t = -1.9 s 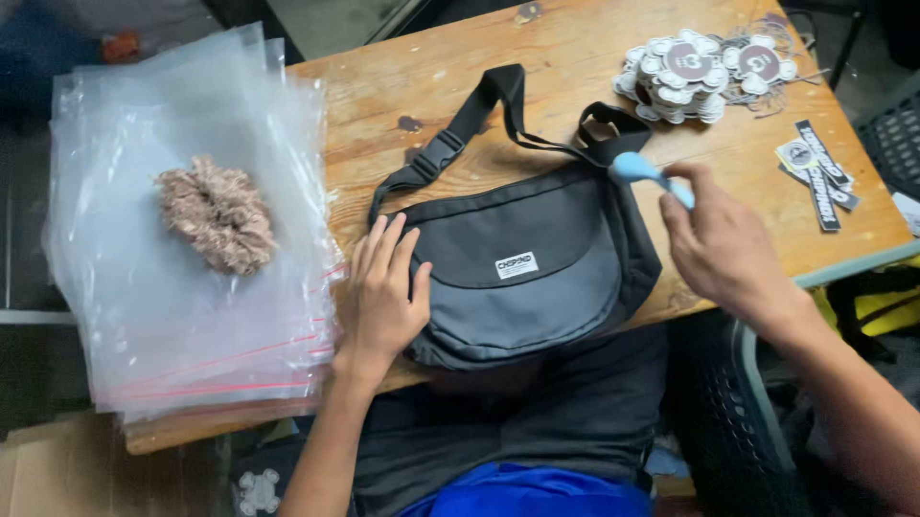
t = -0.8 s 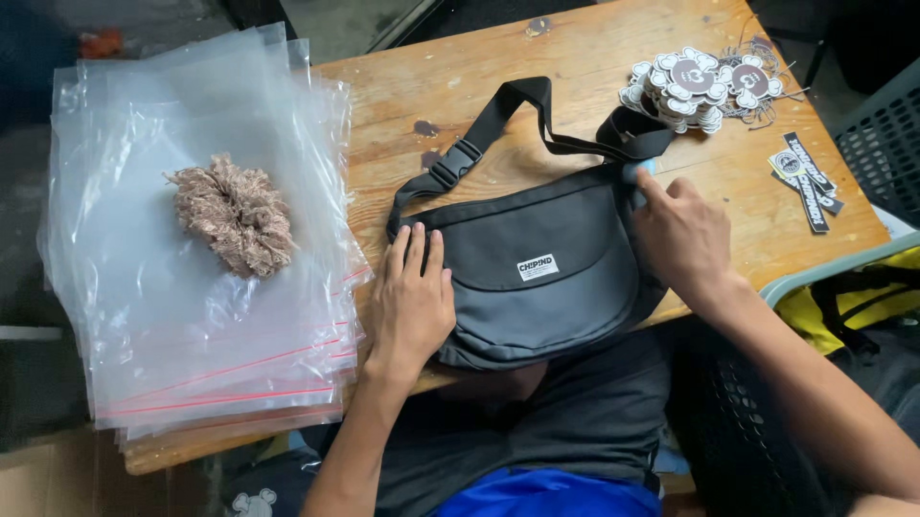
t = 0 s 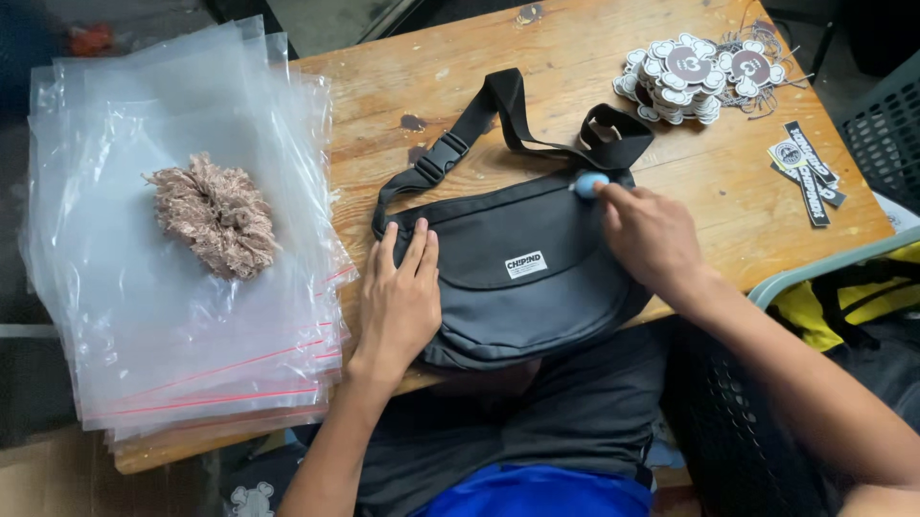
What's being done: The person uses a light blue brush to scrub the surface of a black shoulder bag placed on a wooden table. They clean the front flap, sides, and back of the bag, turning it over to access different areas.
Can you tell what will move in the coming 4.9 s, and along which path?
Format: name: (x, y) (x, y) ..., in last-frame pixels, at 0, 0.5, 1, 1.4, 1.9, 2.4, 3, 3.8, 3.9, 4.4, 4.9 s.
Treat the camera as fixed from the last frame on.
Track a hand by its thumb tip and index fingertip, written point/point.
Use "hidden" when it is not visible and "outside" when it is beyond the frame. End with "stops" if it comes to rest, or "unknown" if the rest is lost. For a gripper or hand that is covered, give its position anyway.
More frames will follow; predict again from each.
light blue brush: (597, 188) (642, 187) (634, 216) (689, 237) (655, 189) (646, 191) (628, 223) (666, 278) (690, 318) (668, 223) (662, 205)
left hand: (433, 271)/(432, 233) (529, 290)/(505, 219) (550, 290)/(542, 228) (550, 290)/(542, 228) (633, 256)/(591, 227) (596, 243)/(579, 257) (593, 235)/(579, 251) (600, 240)/(585, 255) (599, 240)/(585, 256) (600, 244)/(583, 255) (666, 234)/(604, 256)
right hand: (608, 208)/(605, 204) (653, 206)/(640, 188) (646, 232)/(635, 224) (701, 243)/(678, 239) (638, 223)/(651, 219) (643, 220)/(649, 217) (650, 247)/(635, 226) (680, 296)/(659, 278) (726, 308)/(689, 310) (655, 253)/(671, 254) (654, 235)/(656, 243)

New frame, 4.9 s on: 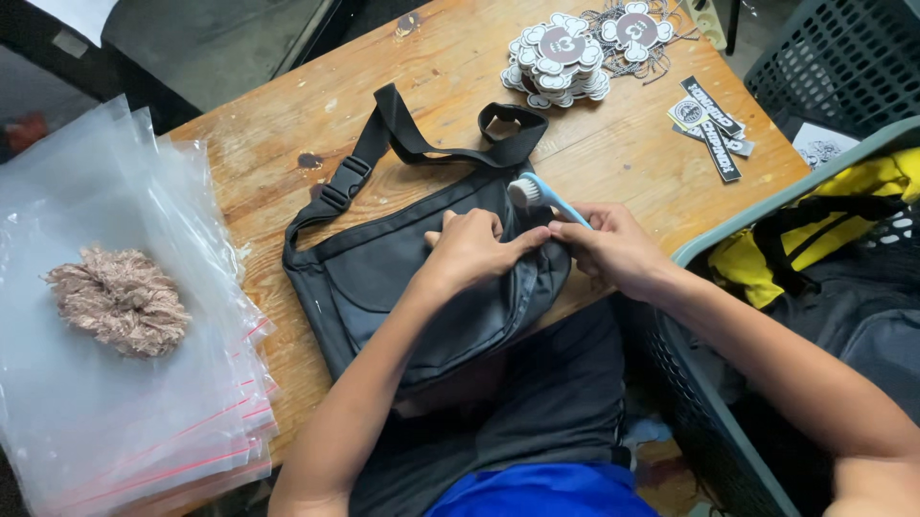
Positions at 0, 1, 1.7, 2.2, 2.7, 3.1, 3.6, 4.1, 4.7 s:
light blue brush: (551, 197) (564, 213) (583, 268) (605, 218) (577, 263) (580, 234) (557, 251) (557, 251) (571, 249)
left hand: (548, 230)/(498, 262) (536, 253)/(513, 263) (533, 255)/(509, 261) (533, 255)/(509, 261) (534, 255)/(509, 262) (535, 256)/(509, 261) (520, 263)/(508, 261) (515, 265)/(508, 262) (532, 254)/(509, 262)
right hand: (550, 229)/(553, 237) (583, 228)/(575, 218) (594, 276)/(588, 273) (622, 243)/(617, 239) (596, 284)/(594, 272) (582, 265)/(582, 238) (575, 268)/(561, 257) (574, 276)/(555, 252) (589, 267)/(582, 255)

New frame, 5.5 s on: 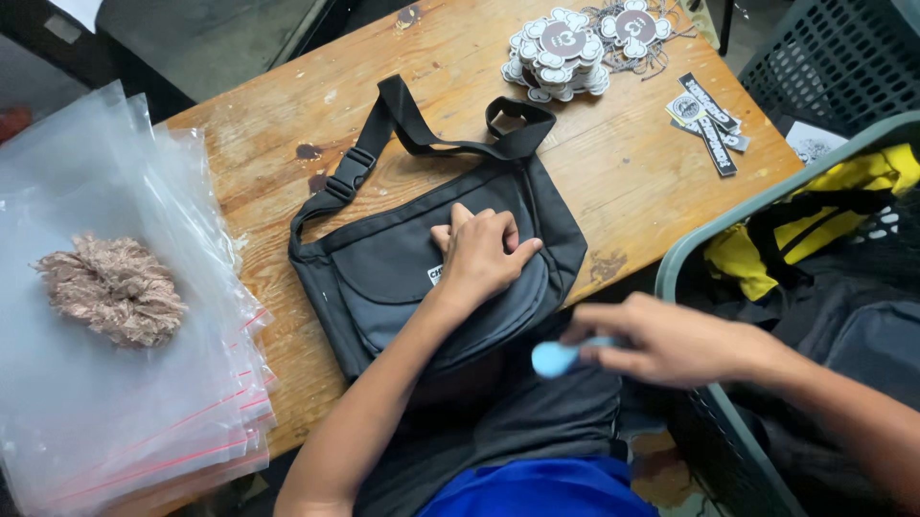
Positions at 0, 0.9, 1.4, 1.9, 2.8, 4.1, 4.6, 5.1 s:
light blue brush: (572, 352) (561, 236) (508, 423) (543, 277) (465, 299) (429, 290) (446, 313) (424, 376)
left hand: (536, 245)/(511, 250) (516, 271)/(509, 280) (519, 269)/(515, 275) (437, 357)/(434, 338) (415, 368)/(411, 362) (409, 374)/(402, 365) (410, 366)/(403, 367) (407, 352)/(399, 356)
right hand: (581, 355)/(565, 347) (573, 259)/(568, 244) (523, 429)/(508, 420) (543, 297)/(547, 277) (482, 309)/(481, 298) (442, 299)/(434, 294) (456, 315)/(445, 308) (444, 382)/(445, 378)

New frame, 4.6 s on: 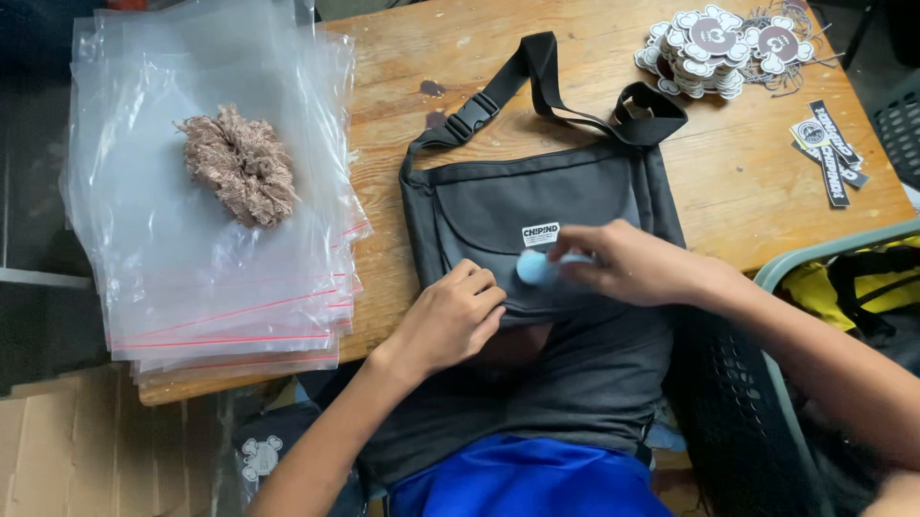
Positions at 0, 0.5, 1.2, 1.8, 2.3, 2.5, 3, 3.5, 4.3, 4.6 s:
light blue brush: (552, 266) (529, 314) (656, 257) (597, 234) (518, 333) (516, 315) (514, 262) (538, 256) (573, 325) (554, 249)
left hand: (500, 308)/(493, 308) (502, 294)/(493, 296) (489, 287)/(485, 292) (488, 268)/(487, 278) (480, 249)/(471, 277) (478, 247)/(467, 274) (479, 250)/(468, 276) (480, 247)/(479, 270) stops
right hand: (564, 268)/(551, 262) (550, 323)/(546, 321) (672, 278)/(667, 252) (604, 250)/(622, 250) (546, 346)/(522, 335) (540, 326)/(538, 322) (538, 282)/(528, 277) (563, 279)/(560, 284) (591, 326)/(573, 329) (570, 271)/(561, 259)

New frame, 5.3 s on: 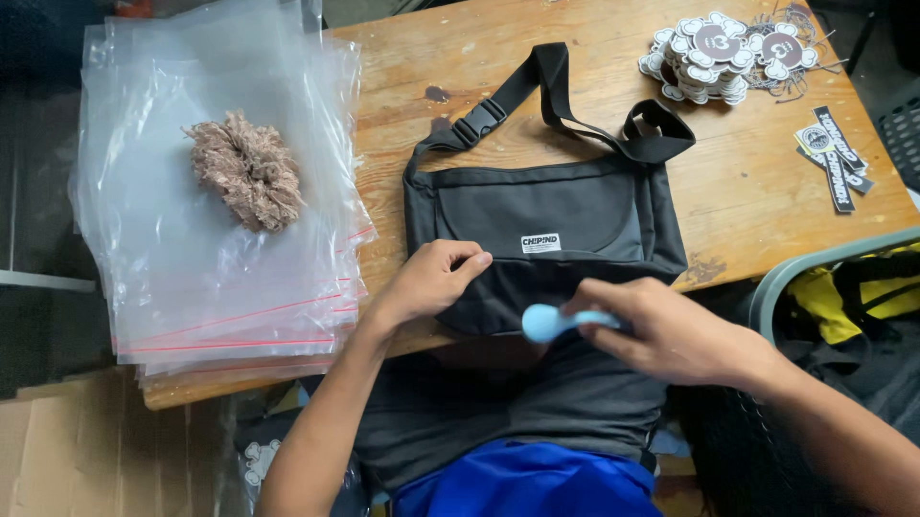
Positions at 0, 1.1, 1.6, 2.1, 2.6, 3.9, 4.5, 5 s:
light blue brush: (563, 320) (531, 347) (626, 272) (582, 264) (564, 288) (634, 273) (550, 240) (497, 319)
black shoulder bag: (540, 243) (544, 245) (543, 247) (543, 238) (542, 235) (533, 246) (542, 218) (541, 212)
left hand: (484, 255)/(486, 275) (490, 257)/(491, 274) (509, 265)/(519, 263) (562, 237)/(556, 250) (564, 242)/(556, 256) (469, 311)/(465, 277) (481, 261)/(485, 265) (485, 278)/(485, 272)
right hand: (583, 333)/(576, 325) (548, 364)/(544, 360) (633, 283)/(633, 276) (610, 299)/(595, 275) (592, 313)/(584, 309) (625, 302)/(641, 260) (574, 272)/(565, 243) (520, 339)/(510, 317)

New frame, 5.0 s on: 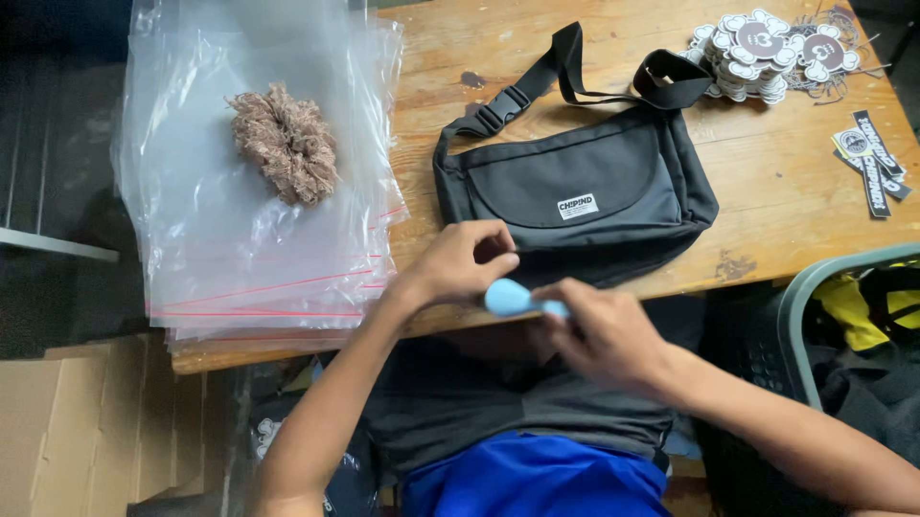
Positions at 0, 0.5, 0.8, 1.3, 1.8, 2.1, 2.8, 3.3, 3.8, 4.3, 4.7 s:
light blue brush: (526, 302) (588, 258) (556, 256) (482, 231) (482, 219) (467, 117) (458, 124) (460, 146) (454, 127) (451, 157) (464, 169)
black shoulder bag: (575, 198) (566, 205) (563, 206) (562, 216) (558, 207) (556, 203) (551, 208) (557, 209) (555, 210) (552, 204) (552, 187)
left hand: (514, 261)/(514, 256) (491, 317)/(506, 286) (493, 327)/(489, 293) (498, 312)/(484, 281) (496, 301)/(485, 284) (494, 305)/(485, 294) (493, 292)/(472, 285) (496, 294)/(476, 287) (494, 294)/(473, 286) (493, 286)/(471, 272) (491, 254)/(465, 240)
right hand: (548, 322)/(539, 300) (611, 276)/(612, 273) (578, 269)/(574, 255) (504, 234)/(492, 228) (509, 222)/(494, 219) (503, 126)/(490, 125) (491, 132)/(490, 126) (489, 146)/(493, 150) (482, 132)/(486, 134) (473, 154)/(482, 157) (479, 167)/(470, 162)

